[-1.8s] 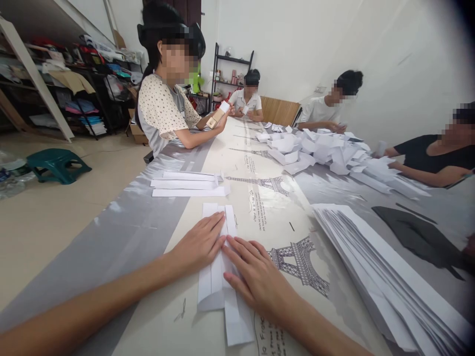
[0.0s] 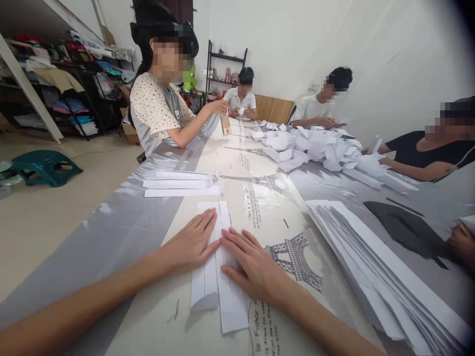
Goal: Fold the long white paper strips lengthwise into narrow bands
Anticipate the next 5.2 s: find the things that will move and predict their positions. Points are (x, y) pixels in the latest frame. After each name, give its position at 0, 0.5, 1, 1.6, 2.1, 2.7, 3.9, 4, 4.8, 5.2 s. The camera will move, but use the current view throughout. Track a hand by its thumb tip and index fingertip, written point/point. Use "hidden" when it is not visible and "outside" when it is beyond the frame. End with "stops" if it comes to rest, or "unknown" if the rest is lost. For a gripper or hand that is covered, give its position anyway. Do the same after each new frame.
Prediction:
folded white paper strip: (229, 264) (225, 261) (226, 261) (224, 257) (224, 255) (225, 255) (225, 252) stops
left hand: (220, 243)/(220, 217) (218, 239)/(220, 216) (218, 239)/(220, 216) (218, 240)/(220, 216) (218, 240)/(220, 217) (219, 240)/(220, 216) (233, 294)/(222, 275) stops
right hand: (224, 268)/(218, 239) (231, 318)/(222, 285) (236, 325)/(214, 326) (227, 309)/(222, 315) (226, 308)/(224, 316) (227, 299)/(227, 292) (241, 290)/(237, 277) (243, 290)/(239, 277) (256, 342)/(229, 315) (251, 343)/(222, 314)

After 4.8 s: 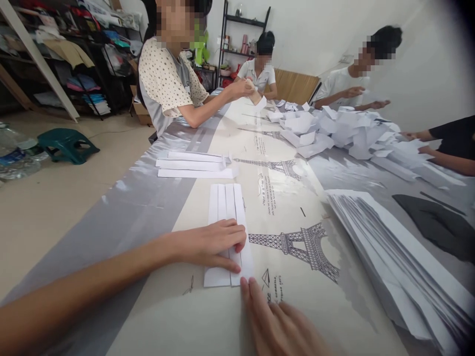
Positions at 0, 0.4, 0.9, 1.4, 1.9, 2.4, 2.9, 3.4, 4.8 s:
folded white paper strip: (237, 232) (240, 234) (238, 235) (236, 236) (235, 235) (235, 236) (235, 234) (249, 222) (193, 172)
left hand: (245, 274)/(233, 255) (243, 276)/(235, 257) (247, 290)/(237, 259) (248, 284)/(238, 263) (250, 288)/(238, 262) (250, 289)/(239, 262) (249, 292)/(239, 259) (226, 227)/(249, 214) (182, 178)/(177, 181)
right hand: (266, 319)/(240, 293) (261, 320)/(234, 292) (263, 297)/(246, 289) (252, 285)/(245, 278) (252, 279)/(248, 279) (259, 282)/(246, 280) (256, 281)/(242, 265) (275, 254)/(272, 252) (272, 233)/(264, 229)

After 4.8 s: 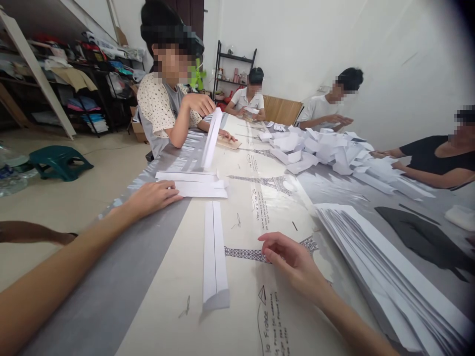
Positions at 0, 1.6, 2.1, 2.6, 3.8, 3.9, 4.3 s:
long white paper strip: (390, 259) hidden (282, 242) (258, 249) (247, 246) (242, 259) (227, 254)
left hand: (181, 195)/(175, 198) (215, 224)/(219, 222) (252, 270)/(263, 241) (227, 215)/(225, 236) (216, 210)/(218, 206) (214, 231)/(218, 228) (206, 239)/(202, 243)

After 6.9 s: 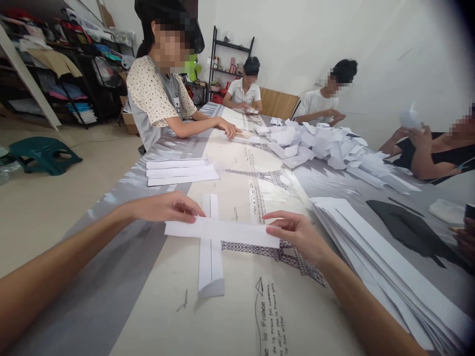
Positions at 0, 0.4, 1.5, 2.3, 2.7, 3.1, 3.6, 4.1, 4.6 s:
long white paper strip: (222, 231) (221, 221) (225, 228) (227, 229) (234, 236) (230, 232) (234, 211) (234, 217) (233, 219)
left hand: (198, 222)/(205, 222) (204, 216)/(201, 222) (210, 221)/(206, 230) (208, 217)/(211, 224) (215, 235)/(217, 229) (210, 230)/(212, 224) (207, 194)/(205, 174) (203, 193)/(202, 181) (212, 196)/(214, 197)
right hand: (267, 227)/(263, 222) (266, 232)/(257, 235) (261, 235)/(257, 238) (256, 235)/(251, 234) (257, 244)/(252, 246) (253, 244)/(248, 242) (263, 222)/(269, 241) (262, 224)/(256, 234) (257, 233)/(247, 230)

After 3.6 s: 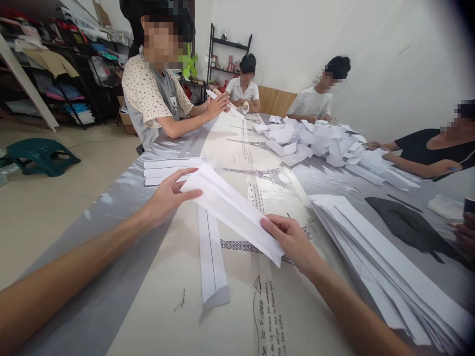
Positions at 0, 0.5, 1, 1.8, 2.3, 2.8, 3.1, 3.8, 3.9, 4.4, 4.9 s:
long white paper strip: (232, 210) (231, 216) (230, 218) (229, 220) (221, 226) (231, 235) (244, 207) (266, 191) (263, 195) (251, 217) (259, 217)
left hand: (204, 193)/(202, 173) (200, 192)/(199, 180) (209, 195)/(211, 196) (197, 181)/(198, 193) (202, 191)/(206, 183) (221, 244)/(223, 234) (217, 216)/(218, 221) (243, 250)/(243, 242) (244, 249)/(245, 241) (246, 246)/(246, 220) (244, 250)/(242, 240)
right hand: (261, 220)/(267, 240) (260, 222)/(254, 232) (254, 232)/(245, 228) (251, 246)/(241, 222) (259, 251)/(239, 236) (271, 234)/(264, 235) (280, 213)/(285, 192) (242, 236)/(248, 246) (244, 236)/(251, 247) (255, 230)/(244, 224) (261, 225)/(265, 242)

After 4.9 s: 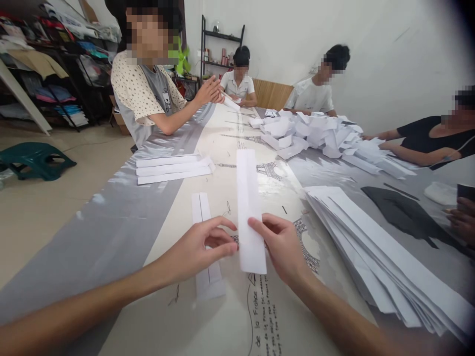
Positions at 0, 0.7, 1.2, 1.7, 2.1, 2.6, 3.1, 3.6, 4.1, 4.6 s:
folded white paper band with curled end: (206, 242) (206, 242) (206, 242) (206, 242) (206, 242) (195, 242) (196, 239) (196, 236) (206, 250) (203, 245)
long white paper strip: (250, 211) (228, 235) (219, 239) (217, 239) (217, 239) (218, 258) (231, 261) (252, 235) (229, 267) (221, 256)
left hand: (235, 244)/(234, 234) (225, 240)/(226, 227) (219, 231)/(224, 213) (219, 237)/(224, 216) (221, 246)/(223, 216) (222, 249)/(232, 223) (208, 225)/(220, 208) (207, 225)/(217, 212) (227, 240)/(231, 223) (225, 235)/(221, 216)
right hand: (252, 218)/(257, 235) (230, 261)/(232, 255) (231, 315)/(214, 268) (226, 290)/(218, 286) (224, 304)/(219, 289) (243, 241)/(225, 223) (250, 242)/(249, 242) (252, 230)/(263, 245) (225, 269)/(239, 272) (220, 337)/(217, 299)

